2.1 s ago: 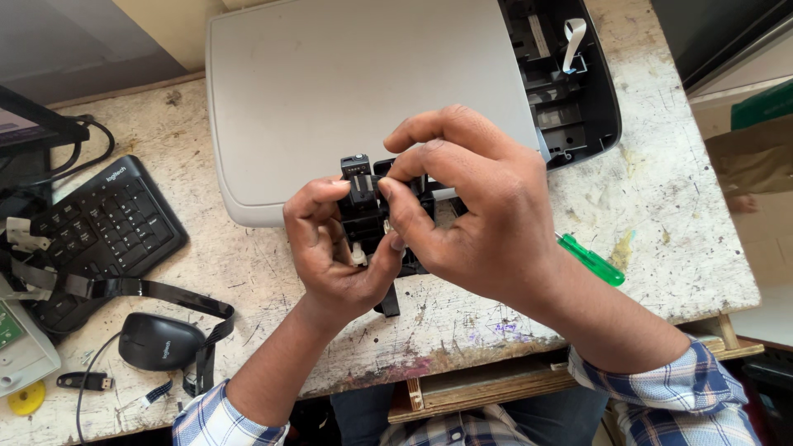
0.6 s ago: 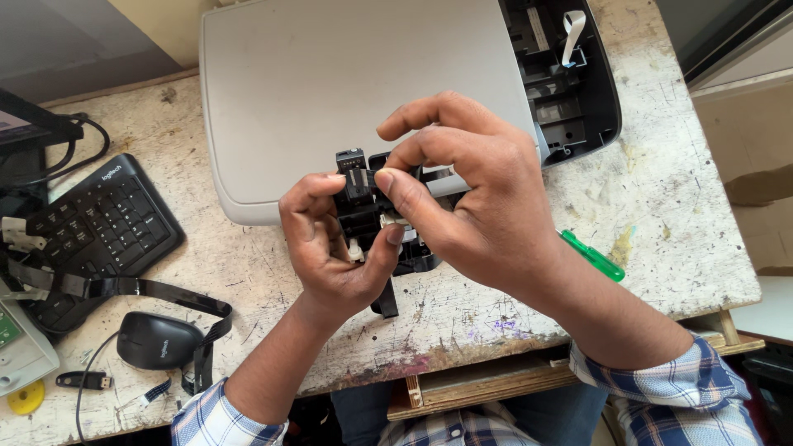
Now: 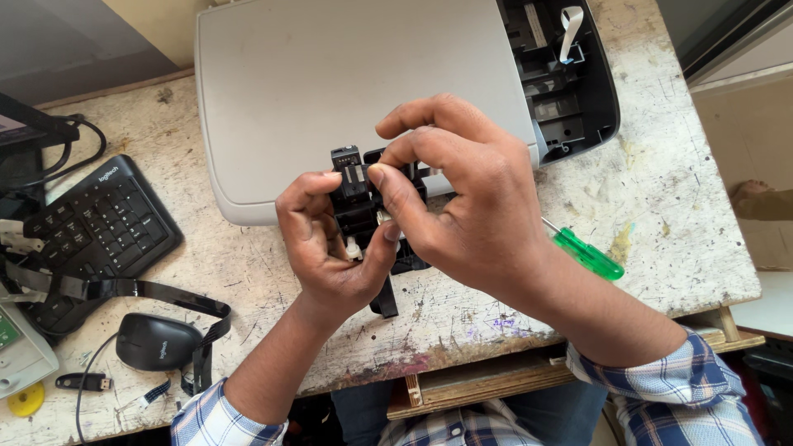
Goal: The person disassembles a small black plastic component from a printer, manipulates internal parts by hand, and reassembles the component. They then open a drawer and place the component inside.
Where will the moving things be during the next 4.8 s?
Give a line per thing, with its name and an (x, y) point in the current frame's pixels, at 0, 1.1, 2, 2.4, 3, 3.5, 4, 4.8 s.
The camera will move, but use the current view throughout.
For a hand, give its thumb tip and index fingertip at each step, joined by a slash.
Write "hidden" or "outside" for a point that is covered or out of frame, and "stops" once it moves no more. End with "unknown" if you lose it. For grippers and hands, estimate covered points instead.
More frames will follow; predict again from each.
right hand: (384, 172)/(391, 167) (381, 173)/(388, 170) (372, 182)/(385, 180) (372, 183)/(384, 180) (375, 176)/(384, 170) (378, 170)/(387, 167) (378, 170)/(384, 166) (370, 176)/(378, 172)

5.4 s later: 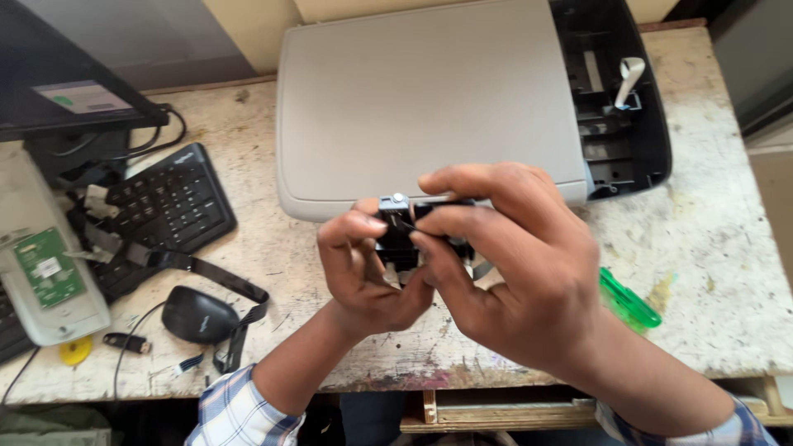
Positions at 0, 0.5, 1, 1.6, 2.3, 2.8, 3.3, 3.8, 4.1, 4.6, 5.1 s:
left hand: (437, 262)/(380, 231) (441, 269)/(376, 262) (440, 270)/(390, 261) (437, 264)/(378, 257) (434, 258)/(372, 252) (432, 261)/(367, 249) (428, 255)/(364, 245) (428, 255)/(363, 242) (425, 254)/(359, 240) (427, 254)/(379, 241) (433, 260)/(389, 242)
right hand: (422, 240)/(432, 225) (419, 268)/(428, 255) (416, 262)/(438, 253) (422, 243)/(445, 235) (412, 249)/(429, 242) (411, 249)/(422, 243) (415, 246)/(435, 237) (404, 247)/(442, 233) (400, 257)/(426, 232) (405, 260)/(439, 236) (400, 266)/(423, 228)

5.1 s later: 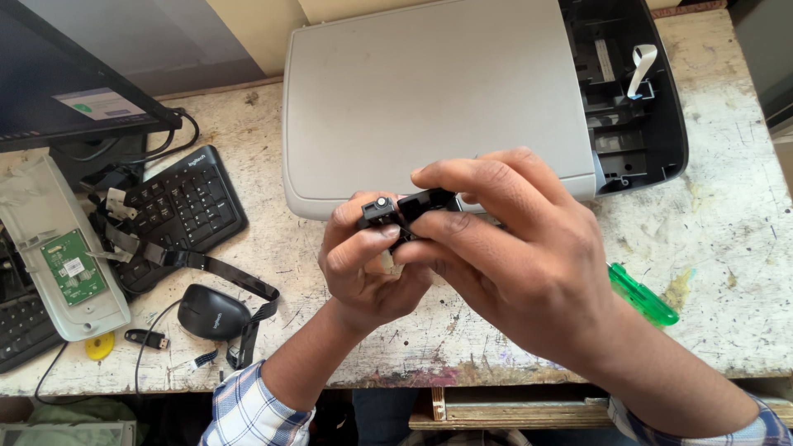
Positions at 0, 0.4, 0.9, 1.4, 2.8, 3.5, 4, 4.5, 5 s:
left hand: (437, 252)/(390, 234) (429, 238)/(384, 231) (442, 242)/(381, 238) (443, 246)/(385, 242) (450, 250)/(379, 245) (451, 248)/(379, 245) (451, 248)/(378, 244) (441, 254)/(370, 242) (441, 256)/(369, 240)
right hand: (399, 257)/(422, 219) (427, 234)/(430, 217) (417, 227)/(437, 217) (418, 222)/(439, 216) (416, 222)/(435, 209) (415, 217)/(434, 205) (414, 220)/(432, 204) (406, 238)/(420, 220) (404, 239)/(419, 224)

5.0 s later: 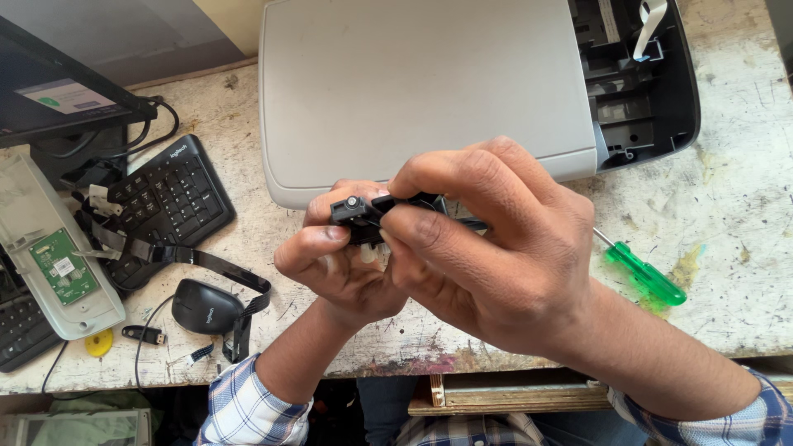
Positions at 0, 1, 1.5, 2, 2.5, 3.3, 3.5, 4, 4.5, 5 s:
black plastic printer component: (372, 217) (371, 214) (373, 215) (372, 217) (380, 217) (382, 220) stops
left hand: (425, 251)/(342, 238) (428, 243)/(344, 237) (431, 242)/(348, 239) (430, 245)/(342, 234) (429, 240)/(343, 217) (425, 246)/(349, 216) stops
right hand: (375, 239)/(389, 221) (386, 229)/(395, 211) (380, 222)/(396, 200) (382, 227)/(391, 204) (385, 229)/(392, 205) (404, 219)/(397, 206) (406, 219)/(399, 209) (408, 216)/(413, 206) (409, 216)/(404, 209) (411, 218)/(398, 211)

